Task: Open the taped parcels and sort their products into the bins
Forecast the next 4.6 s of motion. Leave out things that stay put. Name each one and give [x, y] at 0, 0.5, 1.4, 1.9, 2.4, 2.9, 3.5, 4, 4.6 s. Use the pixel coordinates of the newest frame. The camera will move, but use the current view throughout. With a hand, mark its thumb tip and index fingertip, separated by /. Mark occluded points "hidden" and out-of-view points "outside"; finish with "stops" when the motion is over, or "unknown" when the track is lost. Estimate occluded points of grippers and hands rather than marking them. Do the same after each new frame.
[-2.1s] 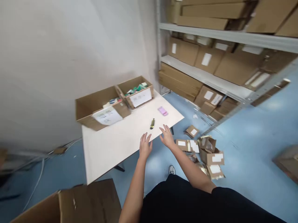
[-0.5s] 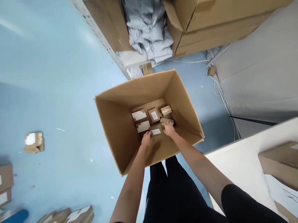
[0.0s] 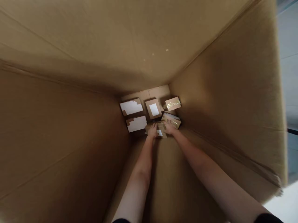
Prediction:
small taped cardboard parcel: [159, 130] [154, 128] [183, 173] hidden outside outside outside outside outside
left hand: [158, 135]/[158, 124] [154, 138]/[156, 129] [161, 194]/[169, 155] unknown
right hand: [164, 132]/[163, 121] [160, 134]/[159, 121] [197, 192]/[189, 151] unknown

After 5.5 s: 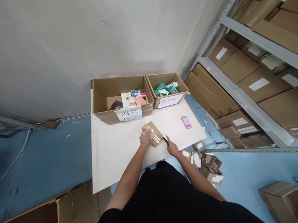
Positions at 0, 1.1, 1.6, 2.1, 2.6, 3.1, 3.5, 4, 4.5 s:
black and yellow utility knife: [166, 141] [166, 138] [165, 139] [168, 140] [164, 128] [163, 136] [163, 124] [163, 140] [166, 144]
left hand: [154, 140]/[150, 130] [152, 142]/[154, 134] [151, 142]/[154, 135] [152, 142]/[154, 135] [150, 144]/[149, 139] [149, 142]/[156, 135] [152, 142]/[148, 134] stops
right hand: [167, 146]/[166, 137] [165, 137]/[166, 140] [164, 139]/[166, 141] [165, 139]/[167, 141] [158, 130]/[163, 129] [157, 140]/[162, 137] [161, 126]/[162, 125] [162, 138]/[163, 140] [164, 141]/[165, 144]

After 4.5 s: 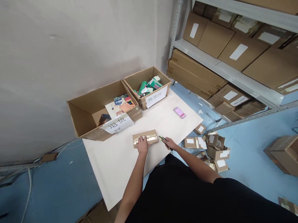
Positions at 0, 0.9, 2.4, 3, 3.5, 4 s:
black and yellow utility knife: [164, 141] [158, 133] [143, 131] [143, 133] stops
left hand: [150, 142]/[145, 136] [142, 149]/[141, 144] [147, 144]/[141, 134] stops
right hand: [161, 140]/[164, 142] [156, 129]/[156, 132] [142, 134]/[142, 129] [142, 138]/[140, 132] [141, 134]/[139, 129] [141, 137]/[139, 132]

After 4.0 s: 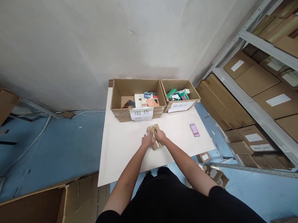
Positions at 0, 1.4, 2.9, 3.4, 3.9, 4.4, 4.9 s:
small taped cardboard parcel: [156, 137] [163, 138] [167, 138] [165, 137] [165, 135] [166, 135] [167, 137]
black and yellow utility knife: [155, 131] [177, 131] [173, 125] [176, 131] [181, 138] [184, 142] [183, 137]
left hand: [155, 144]/[153, 132] [166, 145]/[160, 138] [164, 145]/[161, 141] [166, 144]/[165, 134] [170, 140]/[163, 133] [170, 139]/[163, 134] [166, 139]/[159, 133]
right hand: [154, 133]/[154, 128] [170, 135]/[177, 129] [170, 129]/[171, 128] [171, 137]/[175, 134] [178, 135]/[180, 139] [179, 141]/[182, 144] [180, 138]/[182, 136]

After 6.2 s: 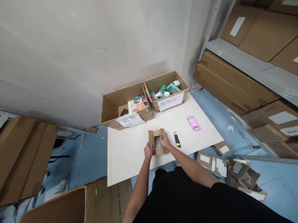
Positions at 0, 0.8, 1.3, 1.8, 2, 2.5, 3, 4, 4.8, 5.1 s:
small taped cardboard parcel: [158, 142] [160, 142] [161, 142] [150, 145] [146, 147] [138, 148] [139, 149] [123, 149] [120, 152] [120, 152]
colorful cartoon-printed flat product: hidden hidden [151, 137] [151, 137] [151, 137] [145, 141] [146, 142] [144, 131] [154, 135] [154, 136]
translucent plastic wrap: [158, 142] [158, 142] [158, 142] [158, 142] [138, 157] [125, 160] [127, 159] [112, 158] [139, 142] [145, 142]
left hand: [150, 145]/[151, 143] [162, 153]/[159, 155] [164, 157]/[163, 155] [151, 159]/[151, 158] [146, 162]/[146, 161] [133, 162]/[136, 161] [134, 163]/[137, 162] [121, 163]/[124, 162] [150, 145]/[151, 140] [147, 142]/[145, 141]
right hand: [160, 140]/[163, 130] [165, 137]/[161, 132] [163, 134]/[161, 125] [150, 146]/[145, 142] [145, 145]/[142, 137] [140, 156]/[136, 147] [141, 156]/[137, 147] [143, 146]/[137, 137] [157, 144]/[153, 136] [160, 146]/[155, 138]

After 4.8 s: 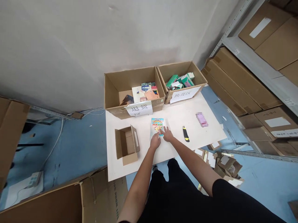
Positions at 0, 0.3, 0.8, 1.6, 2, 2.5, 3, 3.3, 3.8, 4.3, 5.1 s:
colorful cartoon-printed flat product: [157, 127] [157, 128] [161, 129] [166, 117] [165, 114] [158, 112] [157, 112] [157, 113] [161, 106] [148, 97] [144, 91]
translucent plastic wrap: [155, 134] [159, 136] [168, 136] stops
left hand: [159, 138]/[159, 132] [154, 134]/[150, 133] [160, 128]/[158, 128] [170, 119]/[165, 117] [168, 118]/[161, 113] [173, 120]/[168, 111] [165, 123]/[157, 112] [162, 122]/[153, 113] [177, 119]/[170, 110] [142, 103]/[137, 98] [159, 138]/[158, 133]
right hand: [165, 137]/[160, 128] [167, 139]/[161, 130] [172, 139]/[166, 131] [180, 117]/[177, 113] [185, 116]/[180, 108] [174, 121]/[167, 111] [176, 117]/[171, 105] [184, 119]/[176, 109] [179, 122]/[172, 109] [159, 99]/[158, 93] unknown

